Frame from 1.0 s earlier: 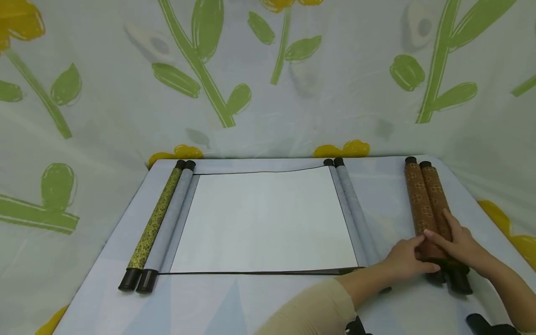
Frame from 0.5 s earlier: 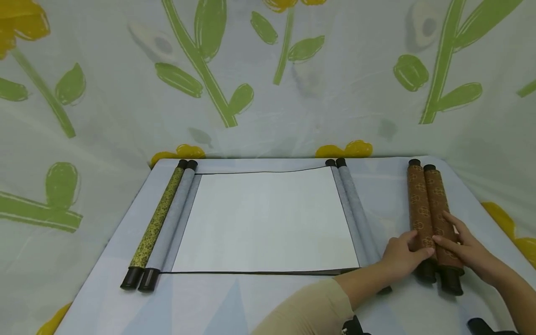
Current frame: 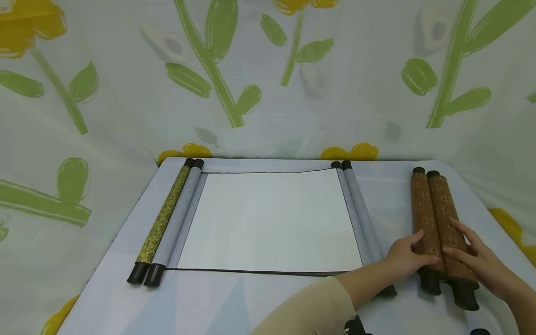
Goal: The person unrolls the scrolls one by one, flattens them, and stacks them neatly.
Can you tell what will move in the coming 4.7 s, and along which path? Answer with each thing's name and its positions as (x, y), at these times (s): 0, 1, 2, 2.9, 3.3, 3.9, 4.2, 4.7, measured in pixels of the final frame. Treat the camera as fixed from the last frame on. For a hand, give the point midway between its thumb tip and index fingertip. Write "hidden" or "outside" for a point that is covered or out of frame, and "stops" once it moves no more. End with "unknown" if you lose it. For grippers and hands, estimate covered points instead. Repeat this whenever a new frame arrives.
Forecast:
reddish-brown patterned scroll: (437, 228) (413, 223) (390, 210) (357, 208) (346, 204) (330, 204) (322, 207) (315, 210)
left hand: (432, 245) (420, 243) (396, 229) (365, 224) (353, 222) (336, 218) (328, 220) (312, 219)
right hand: (450, 233) (427, 233) (396, 216) (355, 206) (342, 203) (325, 201) stops

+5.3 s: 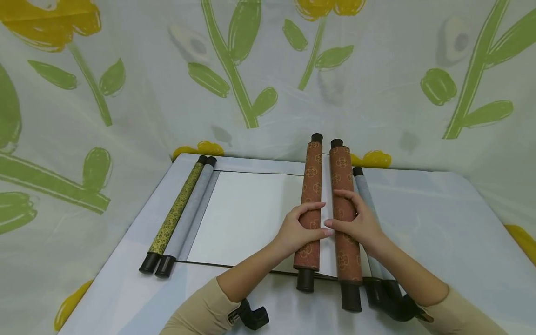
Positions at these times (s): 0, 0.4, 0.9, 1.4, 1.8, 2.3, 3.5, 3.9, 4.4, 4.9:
left hand: (327, 217) (324, 217) (315, 213) (315, 213) (320, 215) (309, 215) (308, 215) (304, 216) (310, 215) (302, 214)
right hand: (330, 206) (330, 207) (336, 202) (338, 205) (334, 208) (342, 206) (346, 208) (352, 206) (350, 209) (354, 209)

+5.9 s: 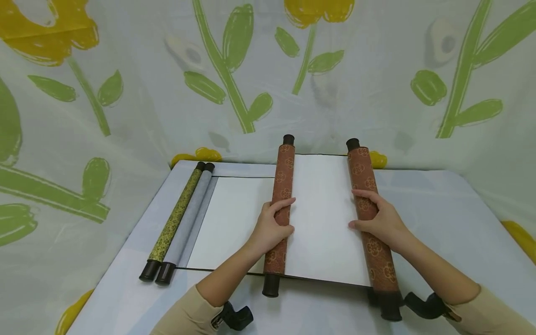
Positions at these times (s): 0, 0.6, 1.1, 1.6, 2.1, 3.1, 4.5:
left hand: (293, 214) (287, 212) (290, 213) (281, 213) (282, 212) (270, 210) (262, 210)
right hand: (351, 207) (358, 205) (352, 207) (358, 206) (354, 210) (366, 207) (367, 205)

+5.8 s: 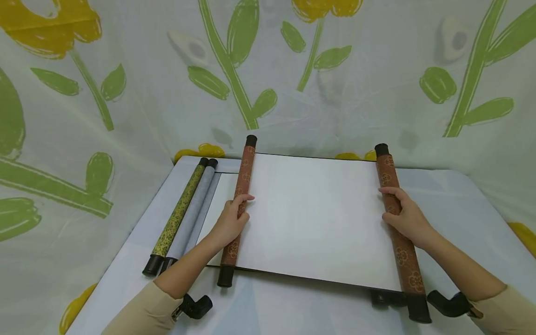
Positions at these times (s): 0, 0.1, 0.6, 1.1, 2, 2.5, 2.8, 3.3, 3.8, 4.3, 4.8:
left hand: (248, 205) (248, 206) (249, 205) (243, 204) (242, 207) (239, 209) (234, 208) (229, 207) (230, 208) (227, 207) (226, 206)
right hand: (382, 202) (381, 202) (371, 203) (372, 207) (375, 211) (379, 209) (384, 207) stops

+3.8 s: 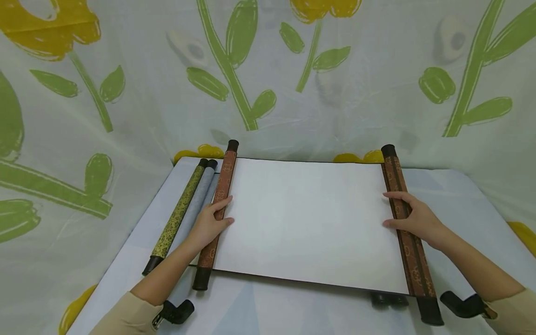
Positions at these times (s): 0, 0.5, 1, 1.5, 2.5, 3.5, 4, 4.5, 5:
left hand: (230, 208) (227, 208) (226, 207) (225, 206) (222, 204) (221, 204) (219, 203) (216, 202) (212, 203)
right hand: (383, 209) (386, 207) (387, 208) (391, 207) (397, 207) (396, 209) (398, 208) (396, 208) (385, 206)

